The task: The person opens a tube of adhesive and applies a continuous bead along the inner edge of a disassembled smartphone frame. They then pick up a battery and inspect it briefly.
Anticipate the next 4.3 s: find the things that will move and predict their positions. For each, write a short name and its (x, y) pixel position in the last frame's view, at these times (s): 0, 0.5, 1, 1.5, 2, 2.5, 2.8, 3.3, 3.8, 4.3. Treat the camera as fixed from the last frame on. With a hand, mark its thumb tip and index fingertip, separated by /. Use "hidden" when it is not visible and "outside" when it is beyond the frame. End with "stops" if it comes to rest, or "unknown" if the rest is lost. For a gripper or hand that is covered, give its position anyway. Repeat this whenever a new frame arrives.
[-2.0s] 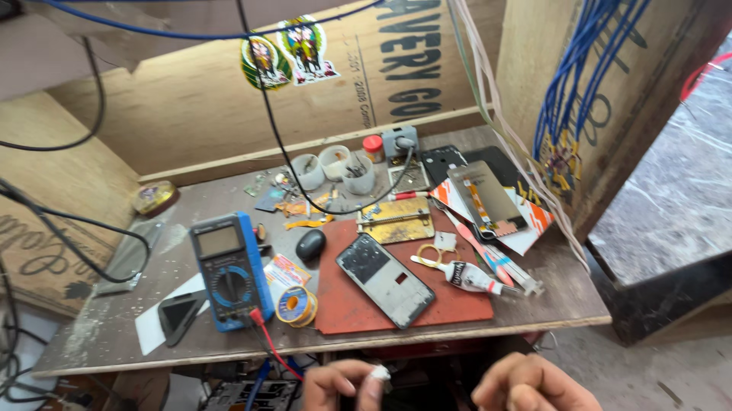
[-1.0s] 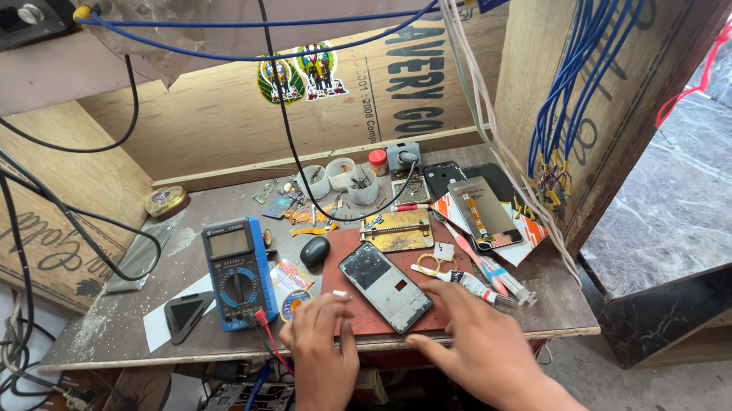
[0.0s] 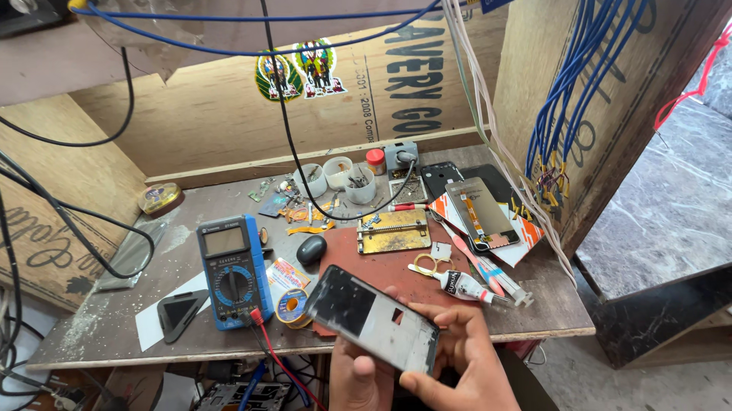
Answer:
black and grey smartphone frame: (373, 321) (365, 363) (384, 390) (377, 385) (368, 379) (379, 385) (383, 376) (389, 348) (454, 375) (448, 387)
left hand: (364, 365)/(373, 300) (344, 329)/(374, 317) (368, 341)/(406, 345) (359, 345)/(397, 343) (312, 342)/(367, 327) (367, 339)/(410, 343) (366, 344)/(416, 327) (380, 373)/(404, 311) (430, 385)/(465, 344) (394, 396)/(468, 355)
right hand: (408, 374)/(437, 318) (445, 363)/(430, 339) (468, 325)/(457, 326) (466, 370)/(457, 330) (492, 345)/(481, 344) (477, 381)/(481, 344) (483, 339)/(481, 317) (475, 363)/(475, 335) (478, 328)/(486, 313) (519, 308)/(515, 296)

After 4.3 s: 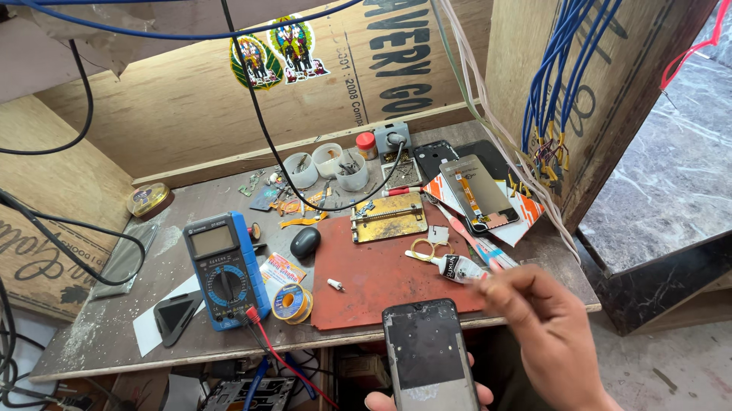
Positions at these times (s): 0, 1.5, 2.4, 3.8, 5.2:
black and grey smartphone frame: (432, 377) (400, 353) (377, 342) (388, 283) (376, 283)
white adhesive tube: (460, 268) (460, 268) (458, 268) (394, 261) (370, 274)
left hand: (366, 398)/(447, 345) (372, 360)/(372, 304) (309, 341)/(358, 292) (328, 253)/(361, 223) (325, 259)/(355, 225)
right hand: (493, 294)/(490, 279) (453, 404)/(439, 392) (454, 284)/(455, 246) (389, 268)/(396, 260) (364, 272)/(372, 265)

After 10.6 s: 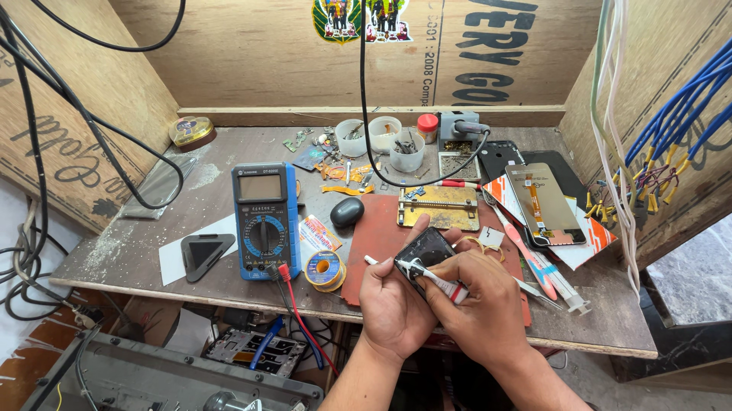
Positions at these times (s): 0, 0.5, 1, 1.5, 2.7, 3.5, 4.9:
white adhesive tube: (443, 284) (442, 284) (444, 286) (444, 289) (449, 296) (453, 301) (462, 310)
right hand: (426, 281)/(438, 277) (425, 282)/(437, 278) (427, 284)/(440, 281) (427, 286)/(440, 284) (433, 295)/(446, 292) (435, 299)/(448, 295) (445, 308)/(457, 303)

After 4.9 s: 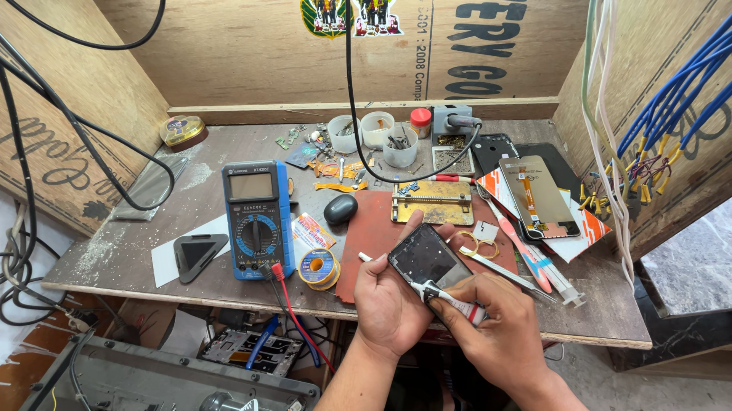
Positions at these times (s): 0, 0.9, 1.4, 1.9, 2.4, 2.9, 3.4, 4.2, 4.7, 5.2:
white adhesive tube: (456, 305) (463, 310) (465, 312) (469, 316) (475, 319) (474, 320) (477, 324) (480, 329) (482, 332) (489, 330)
right hand: (439, 303)/(451, 298) (448, 311)/(459, 307) (449, 314)/(461, 309) (454, 318)/(464, 311) (460, 320)/(471, 315) (461, 322)/(470, 317) (462, 325)/(473, 320) (465, 331)/(476, 326) (465, 335)/(478, 329) (474, 333)/(485, 327)

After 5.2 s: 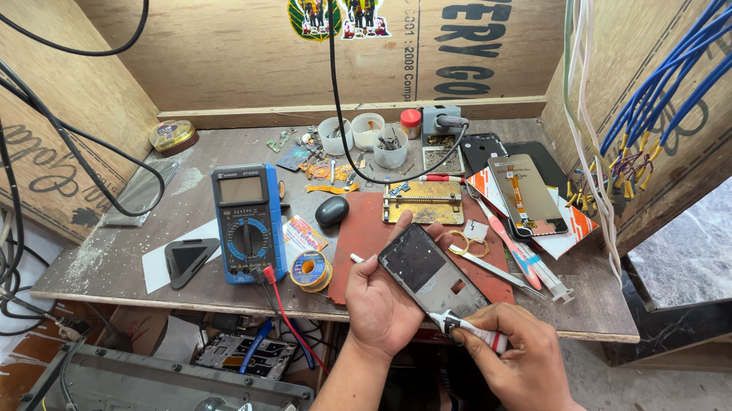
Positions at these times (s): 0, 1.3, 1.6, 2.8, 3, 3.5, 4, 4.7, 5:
white adhesive tube: (476, 331) (486, 343) (487, 344) (497, 352) (496, 353) (499, 356) (501, 358) (506, 362) (506, 362)
right hand: (461, 334)/(472, 328) (471, 346)/(484, 338) (473, 347)/(485, 339) (482, 355)/(496, 347) (483, 355)/(496, 347) (485, 358)/(497, 352) (487, 361)/(499, 355) (491, 364)/(503, 359) (493, 364)/(505, 359)

